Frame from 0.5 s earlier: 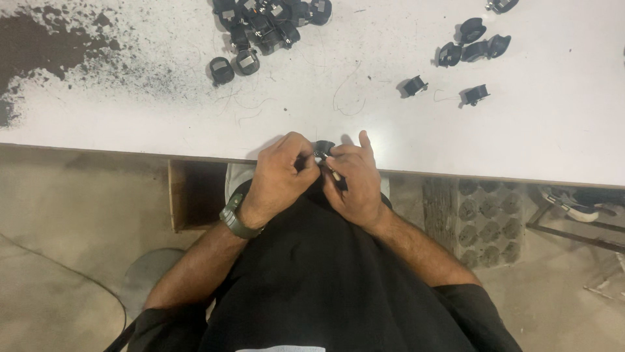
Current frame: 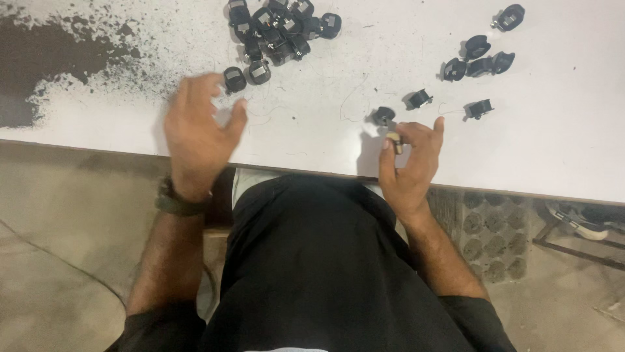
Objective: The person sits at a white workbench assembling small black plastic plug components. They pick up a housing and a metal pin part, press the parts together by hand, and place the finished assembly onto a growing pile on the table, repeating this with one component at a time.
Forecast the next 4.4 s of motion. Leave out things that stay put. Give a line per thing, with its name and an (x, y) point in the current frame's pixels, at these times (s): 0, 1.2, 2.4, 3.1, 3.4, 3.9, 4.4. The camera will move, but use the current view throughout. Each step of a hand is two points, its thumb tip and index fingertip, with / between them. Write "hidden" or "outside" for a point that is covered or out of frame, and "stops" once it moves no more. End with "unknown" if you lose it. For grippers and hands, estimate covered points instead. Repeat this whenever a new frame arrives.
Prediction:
black plastic bobbin component: (383, 115) (406, 102) stops
black plastic bobbin component: (233, 79) hidden (328, 159) stops
small cream-handled tool: (395, 141) (355, 144) (349, 146) (341, 185) (340, 185) hidden hidden
left hand: (254, 106)/(239, 88) (324, 171)/(341, 145) (318, 170)/(310, 167) (316, 172)/(318, 163) (319, 170)/(318, 169) (314, 167)/(315, 164) (312, 167)/(312, 161)
right hand: (383, 142)/(389, 132) (336, 167)/(346, 152) (327, 173)/(341, 155) (334, 179)/(337, 173) (333, 179)/(335, 173) (332, 180)/(335, 177) (332, 174)/(331, 173)

